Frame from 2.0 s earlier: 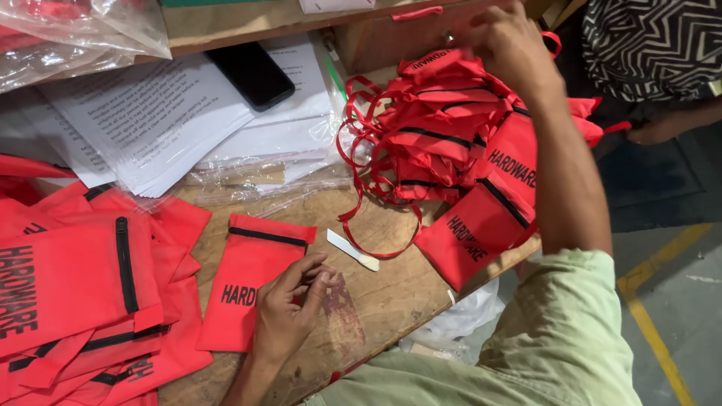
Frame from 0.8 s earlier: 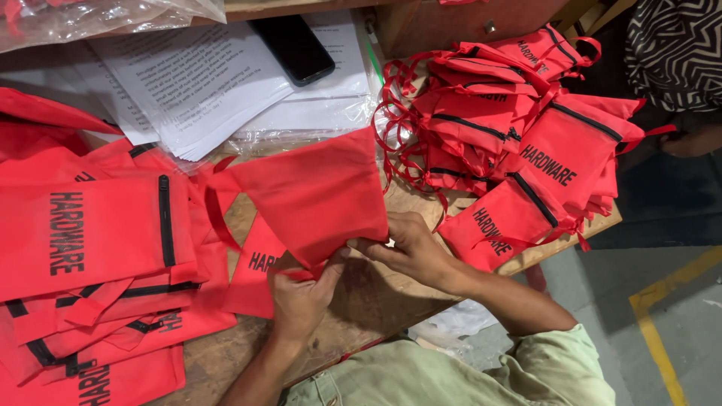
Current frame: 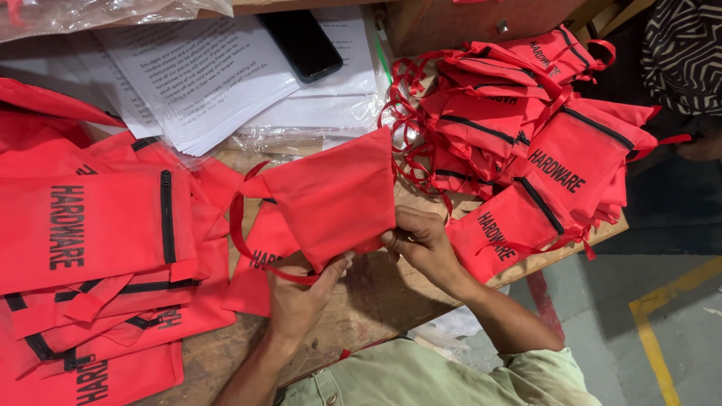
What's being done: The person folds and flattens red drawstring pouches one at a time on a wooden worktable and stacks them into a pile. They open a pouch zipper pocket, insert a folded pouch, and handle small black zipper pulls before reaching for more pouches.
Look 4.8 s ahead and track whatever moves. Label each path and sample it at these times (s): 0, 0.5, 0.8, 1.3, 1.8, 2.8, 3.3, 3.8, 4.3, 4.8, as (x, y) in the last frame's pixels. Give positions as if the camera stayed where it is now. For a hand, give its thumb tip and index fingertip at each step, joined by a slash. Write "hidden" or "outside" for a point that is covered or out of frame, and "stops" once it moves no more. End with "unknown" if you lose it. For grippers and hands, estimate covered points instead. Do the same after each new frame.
red HARDWARE zipper pouch: (335, 200) (337, 202) (333, 198) (338, 204) (373, 234) (531, 54) (525, 59) (517, 64) stops
red HARDWARE zipper pouch: (496, 59) (496, 59) (496, 59) (496, 59) (496, 59) (496, 59) (492, 37) (340, 182) (337, 213) (331, 210)
left hand: (342, 257)/(344, 249) (353, 262)/(352, 247) (354, 261)/(352, 251) (362, 266)/(361, 249) (357, 267)/(360, 254) (360, 270)/(355, 238) (362, 274)/(356, 241) (340, 250)/(323, 218) (343, 257)/(328, 280) (329, 254)/(323, 263)
right hand: (379, 237)/(372, 223) (387, 234)/(375, 221) (391, 234)/(379, 217) (391, 242)/(382, 235) (387, 266)/(386, 254) (553, 50)/(583, 37) (526, 55)/(526, 49) (380, 188)/(390, 181) (383, 169)/(381, 164) (350, 262)/(347, 243)

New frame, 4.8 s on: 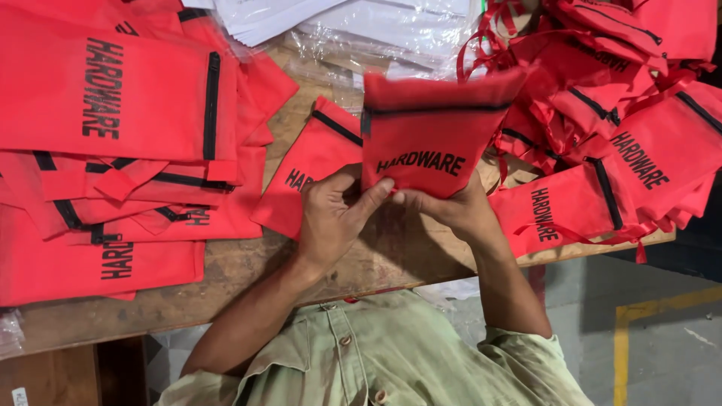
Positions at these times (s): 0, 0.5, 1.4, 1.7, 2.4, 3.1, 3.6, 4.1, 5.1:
red HARDWARE zipper pouch: (429, 135) (410, 153) (405, 157) (407, 168) (425, 124) (443, 108) (684, 5) (688, 1) outside
red HARDWARE zipper pouch: (609, 25) (609, 25) (609, 25) (609, 25) (609, 25) (609, 25) (609, 25) (629, 7) (448, 161)
left hand: (385, 182)/(373, 190) (370, 179)/(370, 168) (369, 185)/(357, 202) (367, 186)/(369, 179) (377, 189)/(381, 172) (381, 194)/(384, 172) (388, 195)/(392, 166) (393, 197)/(399, 170) (402, 211)/(408, 192)
right hand: (401, 197)/(403, 175) (394, 209)/(397, 176) (402, 211)/(406, 189) (401, 213)/(407, 192) (418, 196)/(423, 189) (468, 171)/(476, 149) outside (658, 17)/outside (511, 159)/(534, 103)

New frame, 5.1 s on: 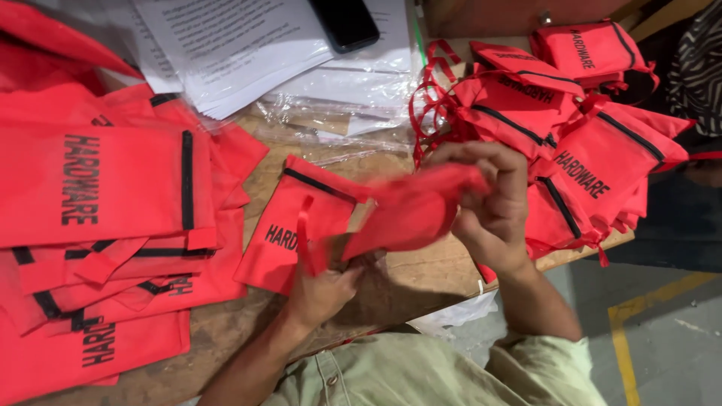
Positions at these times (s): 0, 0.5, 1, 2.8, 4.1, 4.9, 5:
red HARDWARE zipper pouch: (406, 212) (413, 173) (422, 173) hidden (581, 70) stops
red HARDWARE zipper pouch: (521, 65) (521, 65) (521, 65) (521, 65) (347, 185) (371, 168) (377, 169)
left hand: (373, 261)/(376, 243) (356, 253)/(354, 236) (366, 270)/(360, 250) (384, 243)/(385, 214) (354, 231)/(349, 214) (355, 242)/(357, 237) (349, 246)/(354, 240)
right hand: (446, 207)/(450, 164) (394, 231)/(389, 227) (407, 244)/(397, 229) unknown

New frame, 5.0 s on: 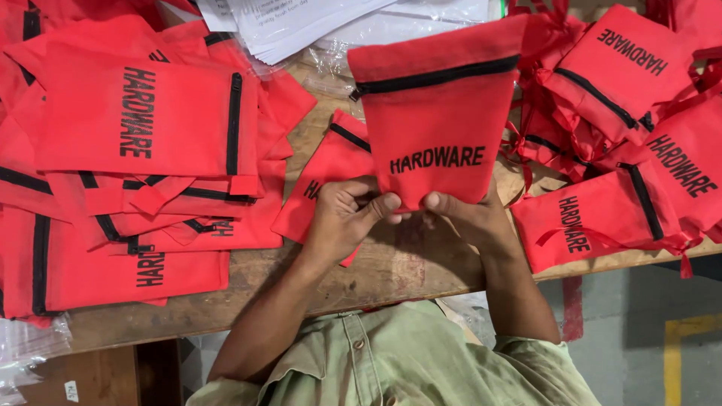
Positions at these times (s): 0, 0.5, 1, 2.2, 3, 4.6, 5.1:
red HARDWARE zipper pouch: (434, 118) (405, 140) (390, 154) outside stops
red HARDWARE zipper pouch: (618, 70) (618, 70) (618, 70) (678, 9) (411, 137) (391, 114) hidden
left hand: (394, 196)/(400, 191) (391, 196)/(382, 204) (397, 206)/(386, 199) (436, 213)/(438, 174) (403, 189)/(396, 184) (413, 196)/(401, 161) unknown
right hand: (432, 196)/(429, 178) (416, 213)/(416, 205) (443, 209)/(445, 171) (707, 42)/(711, 48) (431, 195)/(428, 187) unknown

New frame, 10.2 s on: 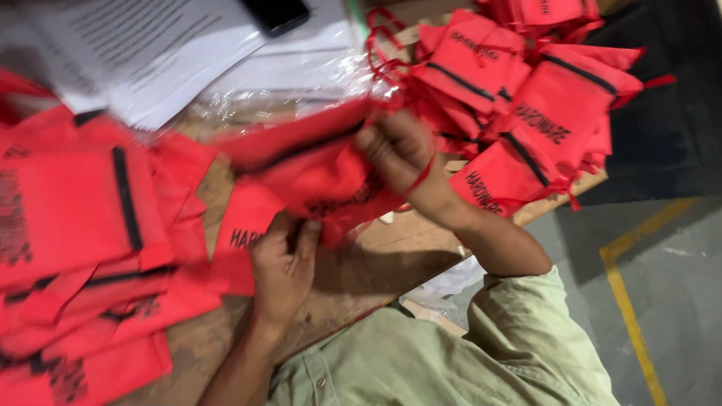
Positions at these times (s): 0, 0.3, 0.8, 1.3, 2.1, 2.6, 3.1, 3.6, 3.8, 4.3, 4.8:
red HARDWARE zipper pouch: (316, 169) (309, 151) (325, 184) (333, 190) (323, 189) (305, 124) (512, 17) (516, 3) stops
red HARDWARE zipper pouch: (472, 65) (472, 65) (472, 65) (472, 65) (472, 65) (472, 65) (472, 65) (472, 65) (450, 53) (381, 102) (240, 166)
left hand: (315, 226)/(311, 219) (298, 226)/(302, 228) (290, 236)/(289, 226) (295, 240)/(292, 225) (297, 251)/(297, 235) (310, 242)/(300, 217) (332, 241)/(327, 214) (332, 237)/(329, 213) (330, 235)/(327, 211) (343, 226)/(280, 184) (271, 217)/(271, 208)
right hand: (365, 133)/(369, 140) (335, 180)/(328, 158) (335, 221)/(328, 210) (327, 231)/(324, 215) (326, 228)/(323, 217) (380, 166)/(379, 137) outside (465, 83)/(463, 62) (452, 80)/(456, 51) (421, 99)/(419, 101) (307, 198)/(316, 135)

